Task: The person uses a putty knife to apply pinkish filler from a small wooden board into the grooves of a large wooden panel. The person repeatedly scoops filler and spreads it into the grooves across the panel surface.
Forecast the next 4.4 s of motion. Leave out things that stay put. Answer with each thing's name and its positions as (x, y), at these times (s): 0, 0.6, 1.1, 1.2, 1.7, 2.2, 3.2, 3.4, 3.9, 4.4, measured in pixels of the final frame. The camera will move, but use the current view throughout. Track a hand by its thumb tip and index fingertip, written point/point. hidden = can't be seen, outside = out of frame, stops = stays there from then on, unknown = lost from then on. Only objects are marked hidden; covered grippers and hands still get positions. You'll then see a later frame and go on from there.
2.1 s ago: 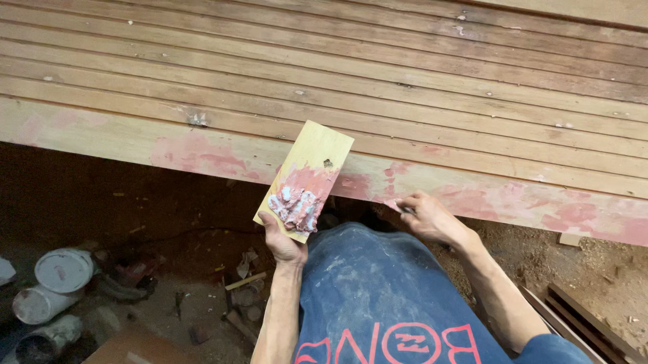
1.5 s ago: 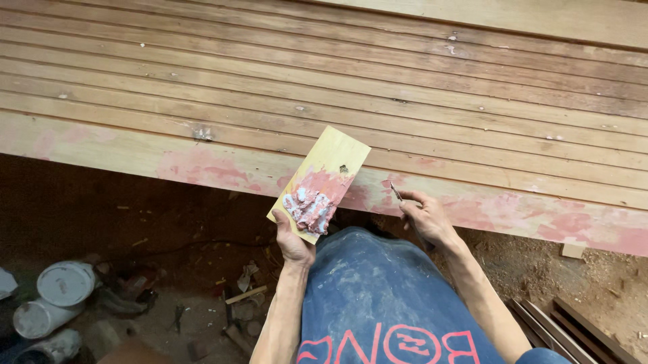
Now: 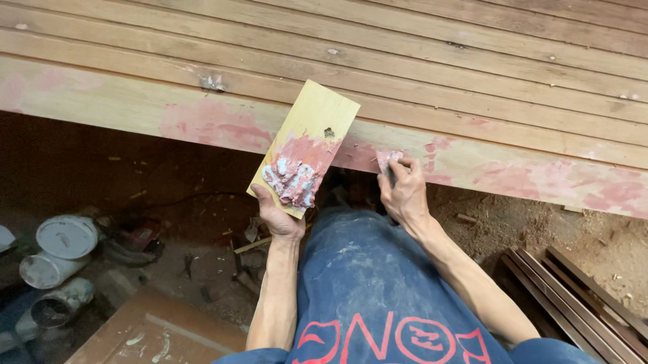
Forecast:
small wooden board with pink filler: (306, 148) (311, 146) (312, 148) (309, 146) (330, 144) (440, 137) outside outside outside outside
putty knife: (390, 172) (388, 192) (386, 194) (387, 183) (447, 168) (528, 187) outside outside outside outside
left hand: (250, 186)/(275, 154) (252, 176)/(283, 149) (253, 176)/(283, 150) (252, 176)/(280, 148) (277, 166)/(300, 142) (398, 142)/(408, 123) outside outside outside/(642, 97) (647, 100)/(617, 95)
right hand: (381, 176)/(390, 161) (378, 190)/(386, 179) (377, 197)/(382, 184) (382, 190)/(385, 176) (428, 182)/(429, 176) (503, 195)/(503, 192) outside outside outside outside

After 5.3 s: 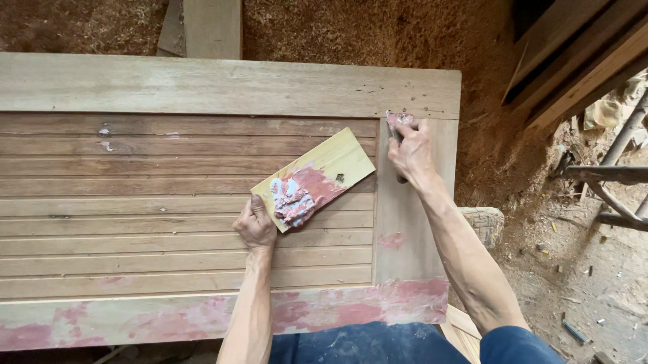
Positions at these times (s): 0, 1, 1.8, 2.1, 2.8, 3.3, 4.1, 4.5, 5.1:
putty knife: (399, 133) (430, 136) (439, 143) (406, 125) (447, 122) (430, 143) (439, 139) (388, 134) (425, 112)
right hand: (395, 142)/(396, 121) (428, 145)/(427, 128) (436, 145)/(436, 135) (399, 139)/(403, 122) (455, 137)/(436, 123) (427, 145)/(427, 137) (436, 144)/(436, 132) (378, 140)/(381, 125) (432, 135)/(416, 121)

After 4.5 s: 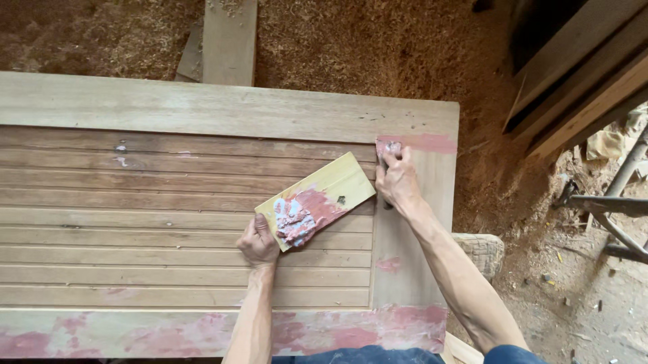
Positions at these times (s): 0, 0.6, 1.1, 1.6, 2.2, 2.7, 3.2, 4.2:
small wooden board with pink filler: (315, 200) (316, 200) (313, 198) (323, 201) (303, 172) (298, 163) (285, 153) (286, 146)
putty knife: (389, 160) (425, 140) (453, 173) (349, 225) (403, 157) (390, 130) (370, 131) (416, 146)
left hand: (259, 215)/(266, 220) (260, 213)/(265, 220) (253, 213)/(269, 209) (277, 218)/(293, 211) (265, 205)/(284, 198) (258, 199)/(266, 197) (269, 202)/(252, 203) (268, 194)/(248, 195)
right hand: (379, 166)/(383, 151) (431, 162)/(416, 149) (465, 190)/(449, 172) (361, 242)/(342, 231) (401, 165)/(398, 146) (391, 139)/(390, 126) (363, 141)/(365, 128) (411, 150)/(410, 138)

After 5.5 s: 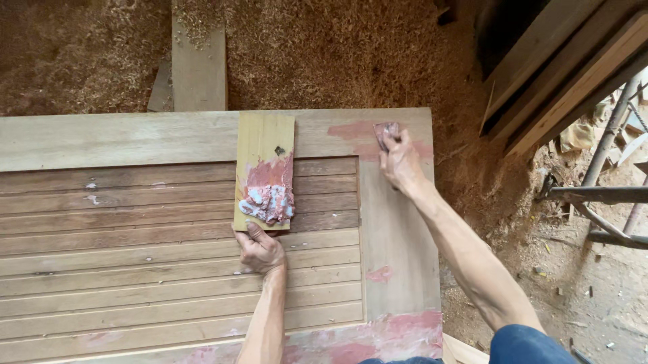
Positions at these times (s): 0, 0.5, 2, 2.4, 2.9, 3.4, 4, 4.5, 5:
small wooden board with pink filler: (264, 172) (265, 169) (283, 171) stops
putty knife: (387, 142) (380, 150) (419, 163) (417, 174) (374, 156) (427, 154) (368, 161) (365, 149) (440, 159)
left hand: (250, 222)/(235, 220) (251, 221)/(234, 221) (258, 218)/(243, 213) stops
right hand: (386, 152)/(386, 136) (379, 150)/(381, 156) (421, 177)/(417, 164) (420, 184)/(415, 172) (384, 169)/(367, 159) (440, 167)/(419, 154) (378, 179)/(364, 157) (378, 169)/(360, 149) (448, 174)/(433, 163)

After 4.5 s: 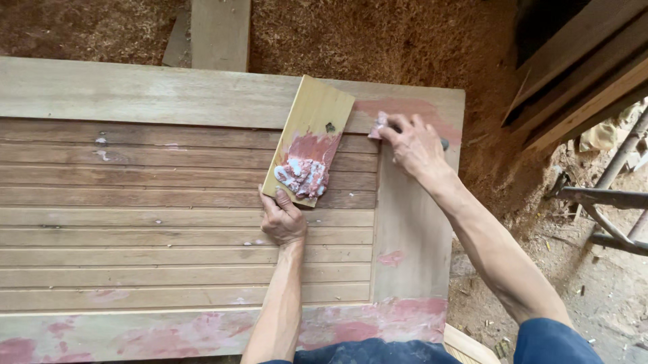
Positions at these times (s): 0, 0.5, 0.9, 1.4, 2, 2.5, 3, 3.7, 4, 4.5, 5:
small wooden board with pink filler: (309, 142) (305, 145) (304, 142) (300, 146) (280, 229) (284, 253) (352, 301) (365, 312) (409, 269) (413, 262) (414, 264)
putty knife: (390, 130) (467, 148) (439, 161) (408, 269) (395, 302) (423, 338) outside (404, 349) (456, 325) (435, 317) (439, 303)
left hand: (279, 191)/(258, 186) (276, 190)/(255, 186) (274, 187)/(257, 183) (263, 188)/(262, 179) (221, 264)/(240, 241) (228, 291)/(253, 250) (294, 308)/(323, 286) (313, 298)/(325, 305) (357, 285)/(371, 262) (377, 292)/(379, 270) (379, 295)/(378, 273)
right hand: (402, 153)/(384, 131) (473, 165)/(458, 152) (438, 161)/(434, 158) (412, 267)/(405, 255) (393, 289)/(389, 294) (421, 340)/(418, 327) outside outside/(399, 351) (457, 340)/(454, 316) (437, 321)/(428, 303) (443, 320)/(438, 298)

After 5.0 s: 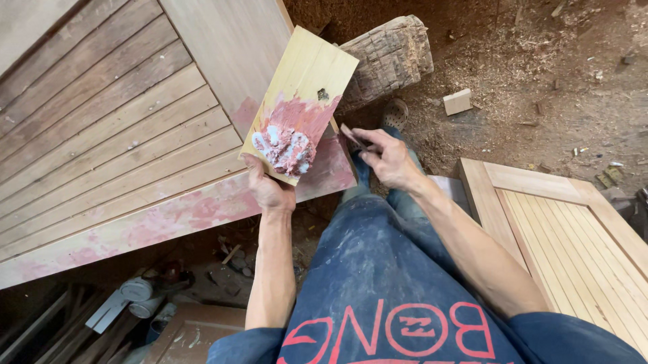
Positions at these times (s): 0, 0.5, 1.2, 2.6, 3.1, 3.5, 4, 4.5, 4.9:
small wooden board with pink filler: (300, 106) (295, 114) (268, 136) (263, 171) (259, 160) (277, 163) (290, 127) stops
putty knife: (356, 141) (364, 141) (355, 160) (292, 215) (300, 237) (327, 230) (364, 170) (372, 156) (365, 168)
left hand: (242, 154)/(261, 132) (236, 163)/(257, 137) (219, 193)/(237, 163) (217, 205)/(244, 175) (226, 204)/(252, 174) (233, 207)/(258, 170) (232, 177)/(254, 147) stops
right hand: (364, 158)/(355, 135) (375, 161)/(360, 139) (375, 169)/(356, 155) (313, 224)/(291, 215) (294, 245)/(291, 215) (326, 237)/(321, 206) (362, 186)/(363, 160) (379, 178)/(368, 154) (383, 187)/(363, 168)

